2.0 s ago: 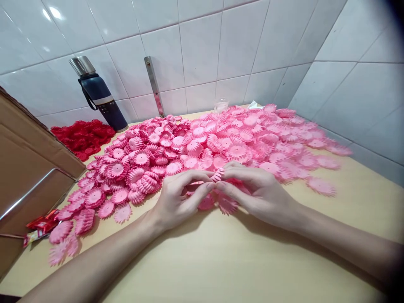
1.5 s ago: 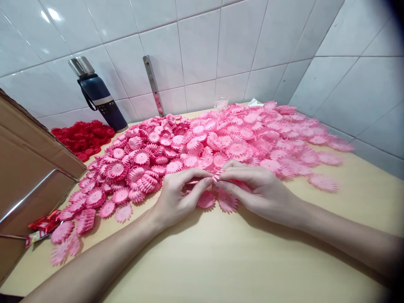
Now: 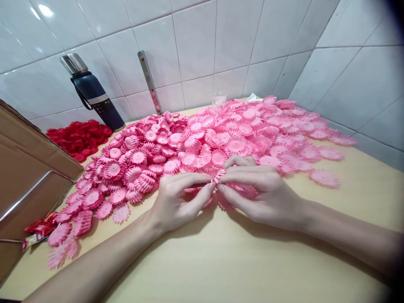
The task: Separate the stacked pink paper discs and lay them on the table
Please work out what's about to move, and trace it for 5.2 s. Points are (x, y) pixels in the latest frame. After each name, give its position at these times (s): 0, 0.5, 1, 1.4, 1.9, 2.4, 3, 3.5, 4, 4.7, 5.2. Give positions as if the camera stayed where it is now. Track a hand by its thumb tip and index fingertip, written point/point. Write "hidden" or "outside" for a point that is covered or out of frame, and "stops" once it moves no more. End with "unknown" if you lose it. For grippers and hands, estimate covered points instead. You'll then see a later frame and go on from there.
pink paper disc stack: (205, 198) (205, 198) (205, 198) (205, 198) (205, 198) (205, 198) (205, 198) (214, 179) (217, 189) (207, 176) (212, 183)
pink paper disc: (218, 177) (218, 175) (230, 135) hidden hidden hidden hidden hidden hidden hidden hidden
left hand: (211, 186)/(217, 184) (207, 183)/(212, 183) (171, 152)/(175, 152) (173, 166)/(183, 150) (176, 170)/(195, 155) (179, 178)/(198, 158) (193, 184)/(220, 192) (204, 184)/(215, 174) (216, 194)/(224, 183) (209, 187)/(210, 167) (216, 196)/(214, 169)
right hand: (221, 185)/(215, 194) (222, 184)/(216, 192) (239, 150)/(235, 150) (233, 157)/(237, 167) (233, 162)/(244, 179) (233, 164)/(245, 181) (218, 184)/(212, 161) (220, 183)/(220, 182) (216, 192)/(224, 193) (223, 175)/(221, 169) (223, 182)/(219, 189)

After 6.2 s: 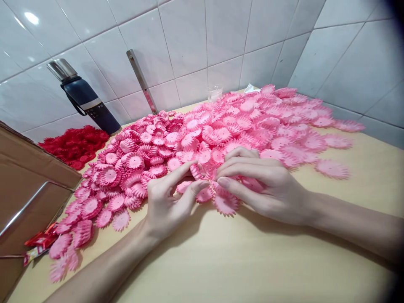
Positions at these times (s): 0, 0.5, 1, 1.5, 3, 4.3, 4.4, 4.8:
pink paper disc stack: (198, 173) (190, 172) (196, 172) (213, 185) (212, 183) (211, 183) (211, 183) (213, 187)
left hand: (201, 183)/(201, 167) (197, 176)/(198, 177) (202, 180)/(202, 169) (213, 195)/(223, 172) (213, 196)/(219, 169) (212, 194)/(219, 172) (213, 195)/(218, 172) (218, 200)/(221, 171)
right hand: (221, 182)/(219, 189) (220, 183)/(220, 190) (220, 184)/(219, 190) (218, 191)/(219, 197) (221, 186)/(221, 196) (220, 191)/(218, 198) (220, 192)/(219, 199) (222, 189)/(223, 198)

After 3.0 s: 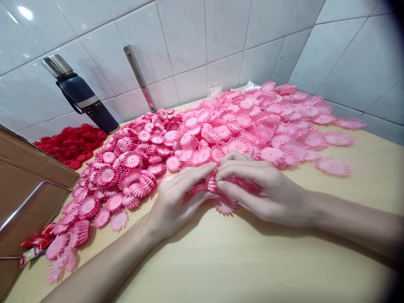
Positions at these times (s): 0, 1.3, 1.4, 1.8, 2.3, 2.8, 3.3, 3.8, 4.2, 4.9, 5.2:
pink paper disc stack: (212, 182) (211, 182) (211, 182) (213, 186) (212, 182) (212, 182) (213, 185) (212, 184) (211, 183) (219, 194) (211, 184)
left hand: (213, 196)/(219, 168) (212, 194)/(219, 171) (213, 195)/(218, 170) (217, 200)/(221, 170) (220, 201)/(217, 169) (220, 201)/(216, 169) (220, 201)/(220, 172) (218, 199)/(219, 171) (217, 199)/(217, 169) (222, 205)/(225, 176) (220, 203)/(217, 169)
right hand: (221, 185)/(221, 196) (220, 190)/(218, 198) (220, 192)/(219, 199) (222, 189)/(223, 197) (223, 191)/(220, 200) (224, 189)/(222, 201) (223, 188)/(221, 198) (220, 191)/(218, 197) (220, 190)/(219, 200) (226, 183)/(223, 191) (220, 188)/(215, 187)

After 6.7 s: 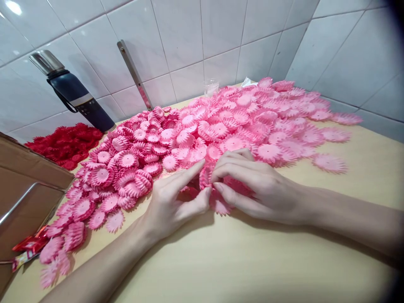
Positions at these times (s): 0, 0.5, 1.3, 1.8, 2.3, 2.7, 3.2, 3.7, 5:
pink paper disc stack: (206, 177) (207, 175) (210, 174) (211, 173) (209, 179) (214, 183) (212, 176) (212, 175) (209, 165)
left hand: (209, 190)/(209, 166) (206, 186)/(207, 186) (202, 180)/(204, 183) (202, 183)/(202, 192) (198, 185)/(210, 186) (199, 187)/(212, 187) (200, 188)/(214, 185) (202, 192)/(213, 184) (203, 179)/(206, 183)
right hand: (219, 185)/(217, 192) (213, 196)/(213, 189) (221, 173)/(222, 182) (222, 166)/(226, 177) (217, 182)/(217, 187) (211, 199)/(217, 187) (216, 181)/(219, 184) (218, 171)/(221, 176) (219, 159)/(226, 164)

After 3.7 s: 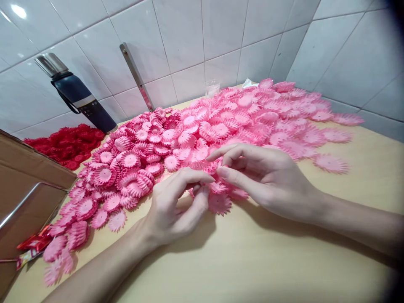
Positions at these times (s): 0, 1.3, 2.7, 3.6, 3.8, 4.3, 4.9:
pink paper disc stack: (214, 175) (211, 165) (208, 174) stops
pink paper disc: hidden (213, 179) (219, 232) stops
left hand: (204, 192)/(215, 183) (205, 179)/(208, 183) (214, 194)/(206, 166) (206, 187)/(214, 162) (207, 186)/(213, 162) (211, 190)/(206, 168) (203, 181)/(211, 186)
right hand: (220, 171)/(223, 176) (221, 159)/(228, 164) (218, 177)/(213, 182) (220, 178)/(211, 182) (220, 182)/(212, 183) (222, 183)/(216, 189) (221, 179)/(218, 186)

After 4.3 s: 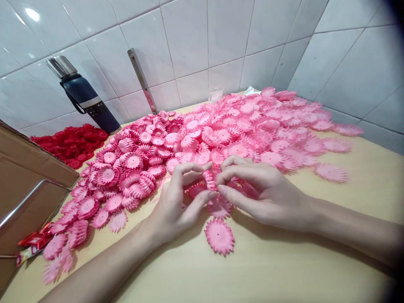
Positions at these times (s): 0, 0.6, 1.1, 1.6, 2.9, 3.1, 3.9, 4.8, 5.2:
left hand: (212, 194)/(208, 172) (205, 185)/(212, 190) (210, 190)/(217, 188) (210, 188)/(214, 192) (212, 189)/(213, 192) (212, 189)/(213, 192) (207, 184)/(212, 188) (204, 192)/(210, 189) (205, 187)/(208, 184)
right hand: (223, 187)/(218, 193) (223, 184)/(219, 190) (214, 191)/(218, 195) (215, 187)/(219, 193) (219, 190)/(219, 194) (219, 190)/(219, 194) (218, 182)/(219, 186) (220, 190)/(222, 198) (221, 188)/(221, 193)

